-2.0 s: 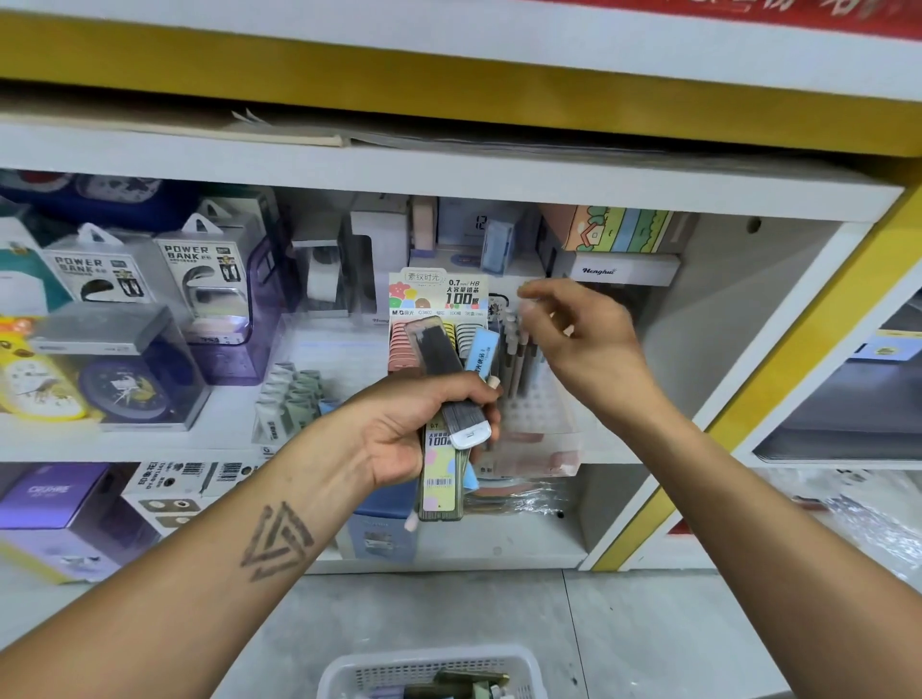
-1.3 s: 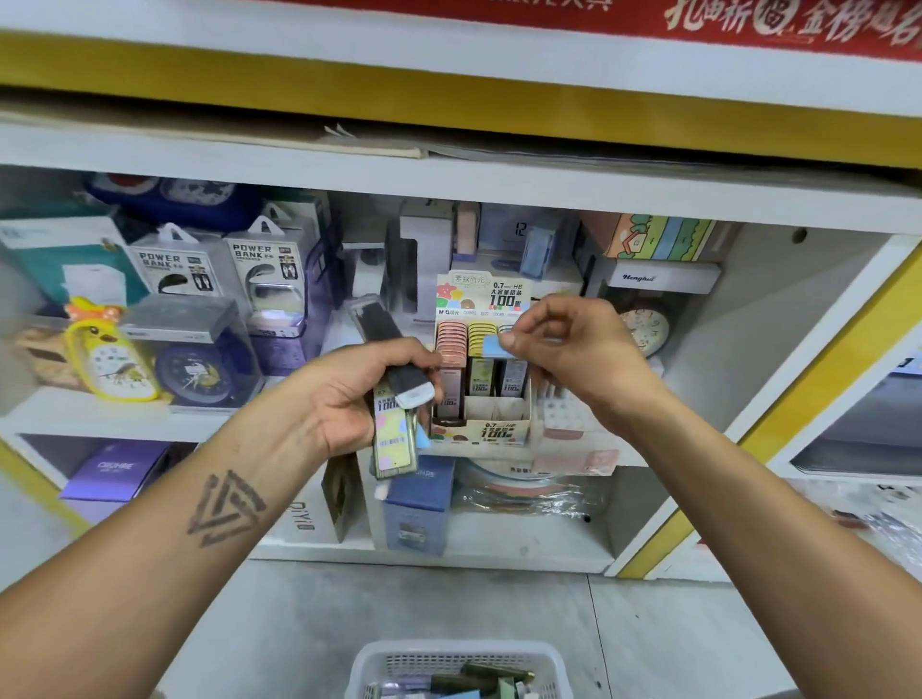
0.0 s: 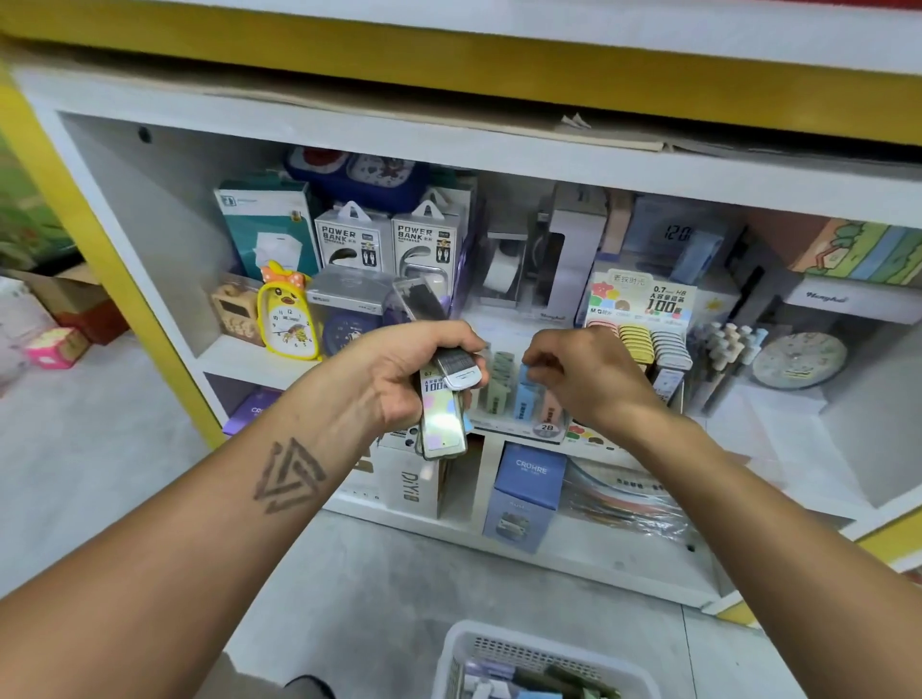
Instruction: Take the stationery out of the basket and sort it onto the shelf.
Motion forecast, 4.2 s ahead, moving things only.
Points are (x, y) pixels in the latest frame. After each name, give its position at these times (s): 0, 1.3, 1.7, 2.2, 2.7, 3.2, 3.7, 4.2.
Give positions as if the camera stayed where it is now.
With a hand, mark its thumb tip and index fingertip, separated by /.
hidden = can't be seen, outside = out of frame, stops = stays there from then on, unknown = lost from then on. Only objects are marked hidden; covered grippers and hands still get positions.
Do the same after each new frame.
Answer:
dark pencil lead case with white cap: (436, 331) (676, 332) (720, 384) (676, 384) hidden hidden hidden hidden
pencil lead case with yellow cap: (441, 411) (630, 411) (613, 415) (611, 415) (636, 417) (683, 368) (638, 383) hidden
pencil lead case with yellow cap: hidden (606, 429) (585, 424) (578, 428) (590, 430) (569, 398) (569, 401) (618, 408)
pale pink pen: hidden (624, 480) (599, 480) (593, 473) (585, 465) (579, 457) (581, 461) (633, 468)
white eraser: hidden hidden hidden (565, 345) (582, 348) (562, 343) (542, 337) (594, 343)
left hand: (483, 358)/(479, 355) (624, 398)/(645, 383) (612, 403)/(625, 387) (622, 404)/(623, 388) (653, 401)/(657, 392) (575, 386)/(593, 376) (584, 390)/(597, 383) (636, 380)/(655, 383)
right hand: (536, 365)/(527, 365) (702, 368)/(708, 346) (739, 369)/(739, 342) (710, 371)/(674, 342) (638, 413)/(620, 348) (705, 341)/(714, 310) (657, 366)/(646, 366) (642, 373)/(641, 360)

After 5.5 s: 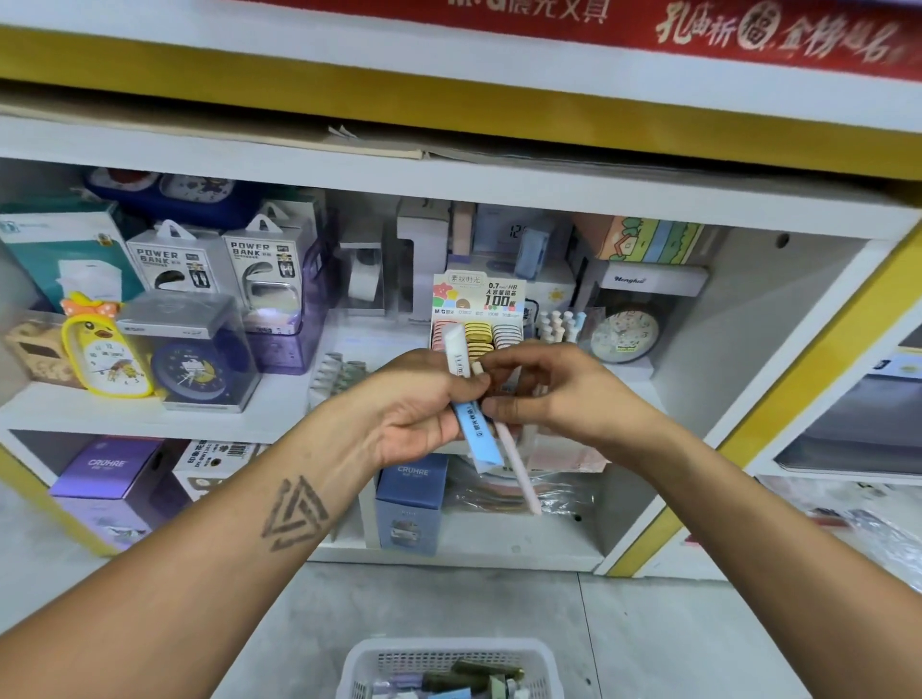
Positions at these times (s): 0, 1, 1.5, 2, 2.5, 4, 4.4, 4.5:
pale pink pen: (507, 444) (566, 374) hidden hidden hidden hidden hidden hidden
white eraser: (457, 353) (502, 352) (508, 368) (476, 366) (391, 347) (302, 402) hidden hidden
light blue eraser: (477, 432) (492, 429) (465, 449) (386, 431) (317, 376) (275, 352) (355, 347) (375, 346)
left hand: (496, 388)/(513, 375) (514, 382)/(533, 395) (520, 397)/(530, 410) (382, 412)/(421, 387) (312, 335)/(305, 345) (259, 356)/(261, 344) (344, 366)/(349, 339) (343, 368)/(354, 345)
right hand: (488, 408)/(480, 369) (578, 352)/(571, 343) (512, 336)/(511, 345) (508, 359)/(491, 347) (423, 335)/(414, 323) (327, 327)/(313, 327) (387, 333)/(383, 325) (403, 329)/(401, 321)

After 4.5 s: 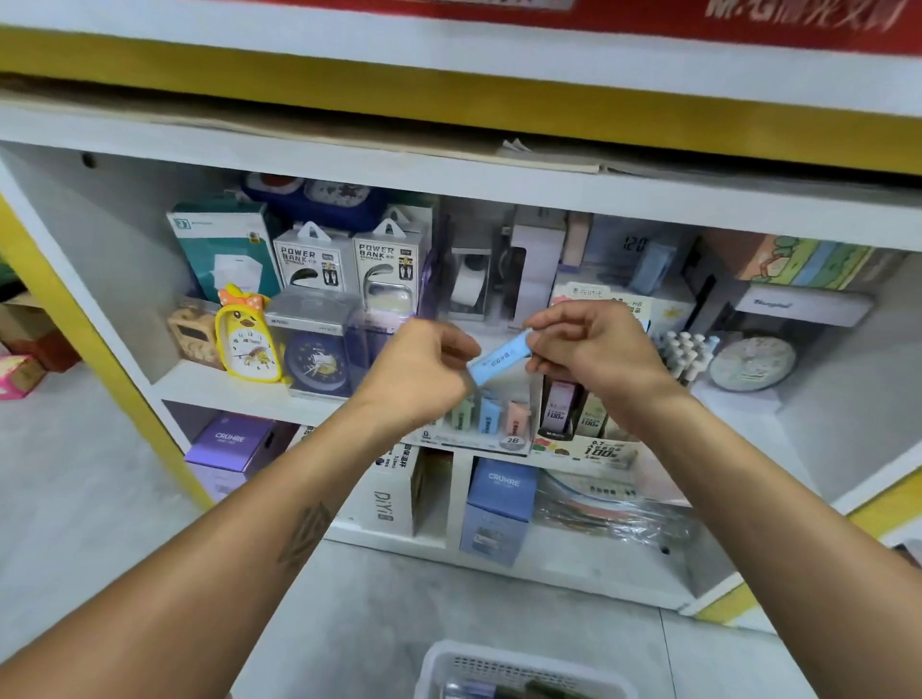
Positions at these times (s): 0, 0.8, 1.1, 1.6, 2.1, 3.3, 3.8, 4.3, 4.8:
light blue eraser: (501, 357) (494, 399) (492, 404) hidden hidden hidden hidden hidden hidden
left hand: (471, 376)/(481, 354) (425, 436)/(473, 374) (423, 437)/(472, 374) (462, 468)/(483, 468) outside outside outside outside outside
right hand: (531, 342)/(529, 334) (501, 374)/(496, 374) (511, 384)/(490, 385) (547, 459)/(519, 466) outside outside outside outside (661, 622)/(660, 618)

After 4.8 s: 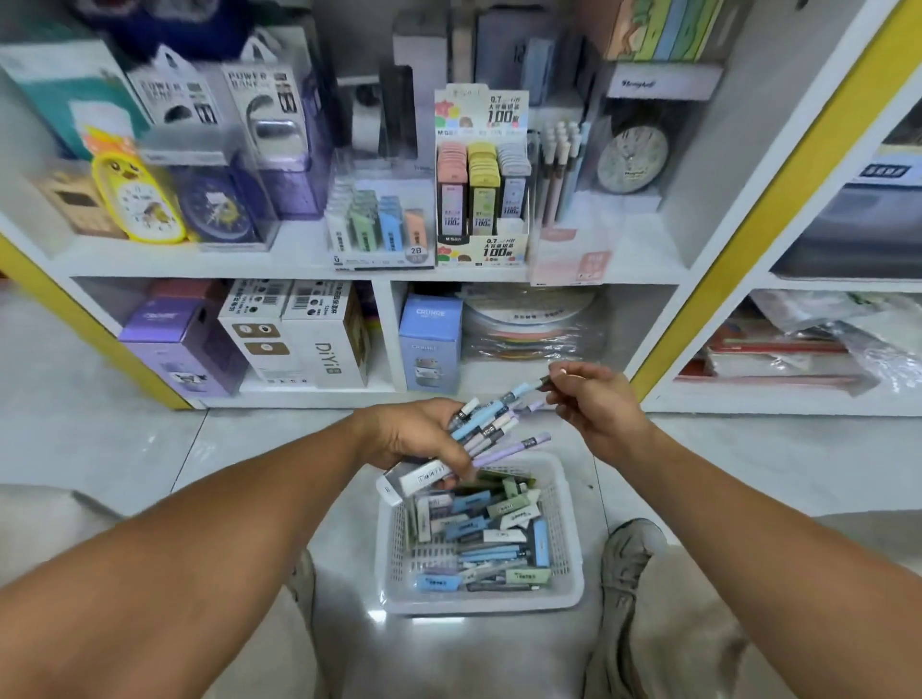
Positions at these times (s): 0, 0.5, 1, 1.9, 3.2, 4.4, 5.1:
bunch of pastel pens with a lead case: (464, 437) (468, 272) (486, 188) (479, 175) (504, 174) (521, 176) (506, 182)
grey-blue pen: (527, 395) (608, 183) (604, 159) (575, 172) hidden hidden hidden
purple pen: (511, 450) (531, 264) (523, 167) (515, 150) (601, 150) hidden hidden
purple pen: hidden hidden hidden hidden hidden (555, 135) (594, 152)
grey pen: hidden hidden hidden hidden hidden (557, 164) (542, 175)
white eraser: (422, 477) (428, 325) (488, 217) (479, 207) (505, 209) (511, 222) (501, 221)
left hand: (467, 482)/(476, 454) (486, 313)/(492, 281) (523, 201)/(519, 192) (516, 190)/(510, 176) (546, 181)/(539, 178) (562, 196)/(561, 199) (540, 199)/(541, 196)
right hand: (554, 376)/(552, 372) (671, 127)/(681, 115) (642, 109)/(653, 91) (594, 152)/(585, 145) (632, 120)/(634, 119) (584, 112)/(581, 107) (614, 130)/(619, 125)

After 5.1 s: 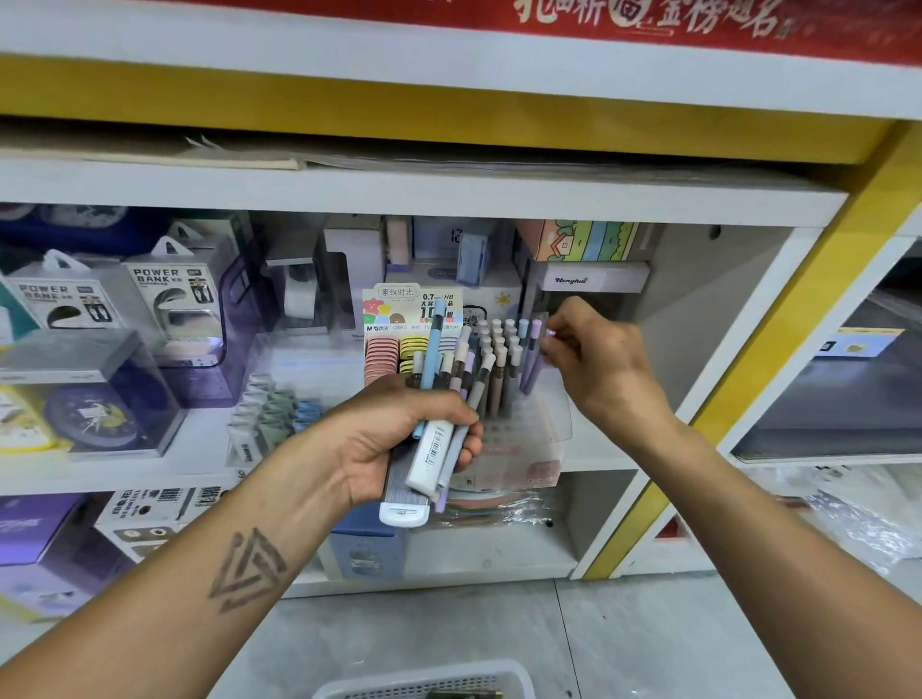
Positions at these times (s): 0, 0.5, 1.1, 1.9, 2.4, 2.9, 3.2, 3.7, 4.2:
grey pen: (474, 401) (475, 395) (492, 390) (512, 382) hidden hidden hidden hidden hidden
purple pen: hidden hidden hidden (456, 420) (479, 417) (551, 381) (542, 375) (542, 374) hidden
purple pen: hidden hidden hidden hidden hidden hidden (463, 362) (477, 363) (484, 364)
white eraser: (429, 455) (429, 454) (435, 442) (428, 446) (436, 446) (447, 439) (451, 444) (448, 456) (444, 461)
left hand: (473, 432)/(475, 421) (475, 429)/(477, 420) (478, 414)/(483, 416) (472, 413)/(474, 405) (482, 416)/(491, 408) (483, 410)/(480, 406) (490, 408)/(487, 416) (490, 415)/(493, 417) (497, 420)/(499, 419)
right hand: (550, 336)/(555, 334) (548, 332)/(542, 329) (531, 330)/(526, 322) (525, 366)/(525, 360) (512, 342)/(502, 346) (577, 306)/(581, 300) (558, 338)/(563, 337) (566, 339)/(570, 348) (523, 335)/(517, 341)

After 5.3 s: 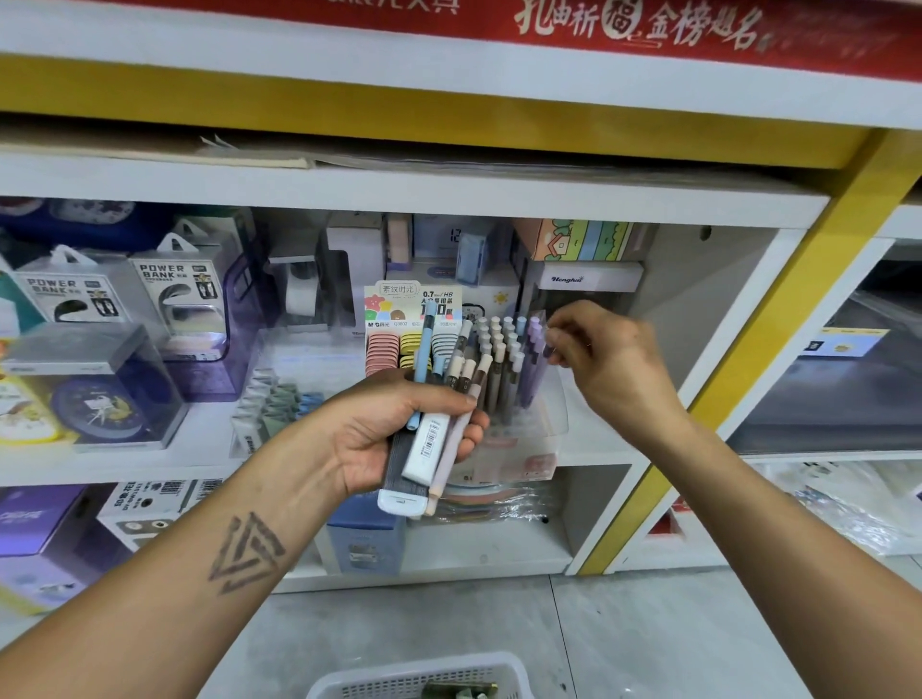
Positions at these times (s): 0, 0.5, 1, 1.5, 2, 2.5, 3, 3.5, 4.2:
bunch of pastel pens with a lead case: (428, 406) (433, 413) (418, 403) (411, 404) (415, 407) (411, 400) (389, 404) (338, 395) (247, 380)
pale pink pen: (457, 435) (465, 438) (485, 397) (508, 386) (500, 390) hidden hidden hidden hidden
white eraser: (426, 445) (431, 451) (432, 440) (432, 427) (443, 437) (444, 420) (431, 405) (418, 362) (403, 368)
left hand: (474, 417)/(481, 418) (483, 421)/(491, 421) (475, 404)/(485, 414) (463, 401)/(458, 401) (467, 406)/(467, 408) (461, 378)/(466, 375) (439, 361)/(447, 374) (394, 369)/(395, 374) (299, 345)/(290, 353)
right hand: (560, 329)/(552, 329) (541, 346)/(539, 347) (519, 327)/(515, 327) (517, 347)/(523, 339) (502, 366)/(507, 371) (443, 422)/(448, 379) (419, 394)/(427, 362) (445, 374)/(444, 341) (433, 351)/(424, 336)

